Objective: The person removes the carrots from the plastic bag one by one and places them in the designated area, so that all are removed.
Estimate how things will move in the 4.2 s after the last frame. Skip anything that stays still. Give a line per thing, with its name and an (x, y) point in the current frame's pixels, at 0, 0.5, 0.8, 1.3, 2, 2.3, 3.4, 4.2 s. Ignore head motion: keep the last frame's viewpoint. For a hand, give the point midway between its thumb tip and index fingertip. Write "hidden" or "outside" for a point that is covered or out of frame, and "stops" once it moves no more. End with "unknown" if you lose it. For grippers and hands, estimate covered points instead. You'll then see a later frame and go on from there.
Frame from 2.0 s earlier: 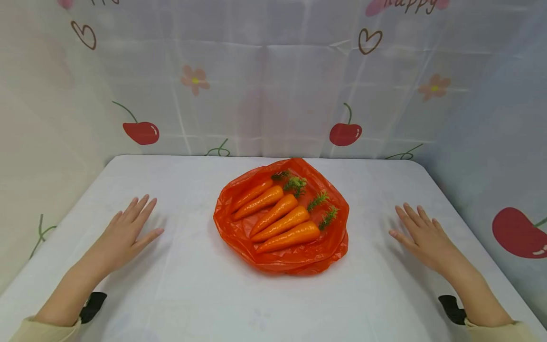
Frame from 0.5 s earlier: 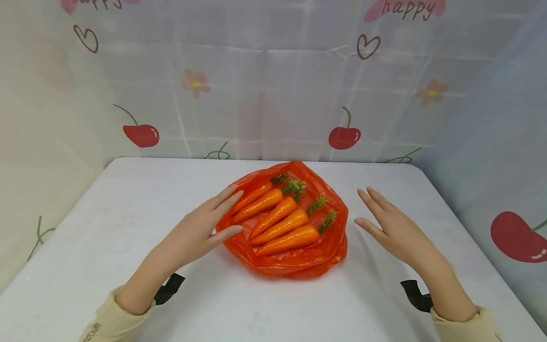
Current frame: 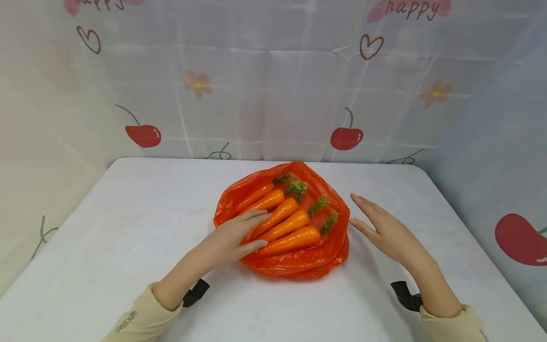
orange carrot with green top: (293, 240) (293, 240) (293, 240) (294, 241) (293, 241) (294, 241) (274, 237) (216, 217)
left hand: (272, 230) (276, 240) (278, 245) (276, 250) (274, 249) (273, 246) (246, 235) (186, 223)
right hand: (352, 210) (345, 214) (341, 216) (346, 222) stops

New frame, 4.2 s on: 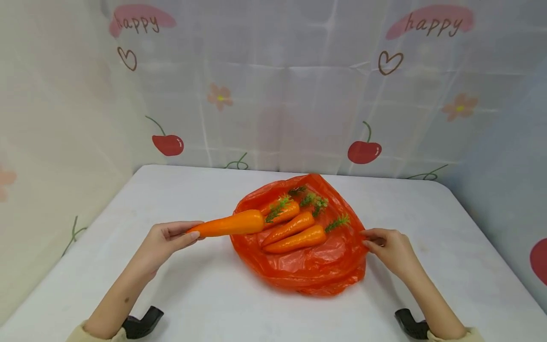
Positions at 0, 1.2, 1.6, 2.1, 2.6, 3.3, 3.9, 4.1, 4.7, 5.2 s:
orange carrot with green top: (232, 225) (197, 213) (199, 217) (194, 219) (188, 221) stops
left hand: (204, 230) (172, 220) (174, 221) (171, 228) (164, 229) (161, 230) (148, 222) (155, 213) (242, 217) (282, 234)

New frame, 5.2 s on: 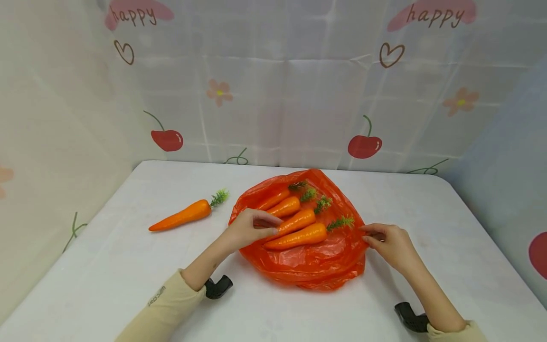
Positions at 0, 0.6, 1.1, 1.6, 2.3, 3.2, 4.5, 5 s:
orange carrot with green top: (301, 237) (301, 237) (301, 236) (301, 236) (301, 237) (287, 229) (195, 219) (187, 224)
left hand: (282, 228) (290, 237) (290, 242) (290, 245) (288, 243) (268, 237) (177, 234) (167, 238)

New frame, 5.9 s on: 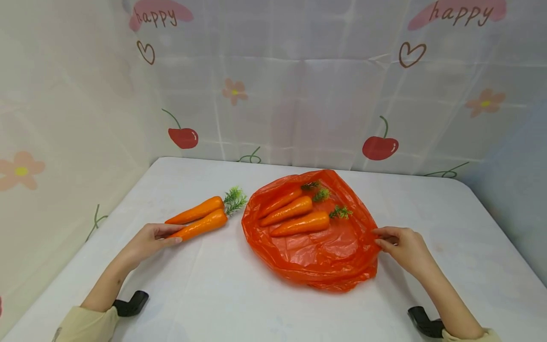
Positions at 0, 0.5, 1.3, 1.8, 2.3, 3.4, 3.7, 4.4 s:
left hand: (186, 234) (186, 234) (182, 235) (181, 234) (181, 235) (180, 236) (180, 235) (202, 225)

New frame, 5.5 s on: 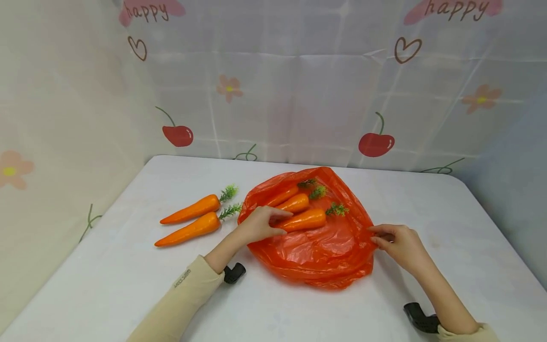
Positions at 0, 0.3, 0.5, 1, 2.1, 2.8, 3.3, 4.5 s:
orange carrot with green top: (302, 221) (302, 221) (302, 220) (301, 222) (296, 224) (289, 229) (279, 227) (208, 233)
left hand: (292, 224) (294, 225) (294, 226) (293, 226) (286, 227) (275, 228) (261, 228) (189, 238)

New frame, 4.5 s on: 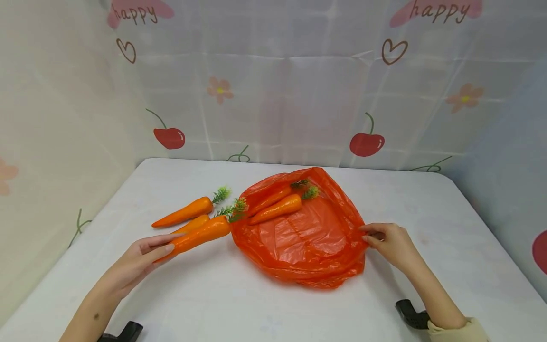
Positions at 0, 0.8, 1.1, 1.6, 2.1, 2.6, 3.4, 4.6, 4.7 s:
orange carrot with green top: (200, 236) (180, 247) (182, 247) (183, 249) (181, 250) stops
left hand: (181, 242) (160, 254) (162, 255) (164, 257) (160, 256) (162, 258) (163, 255) stops

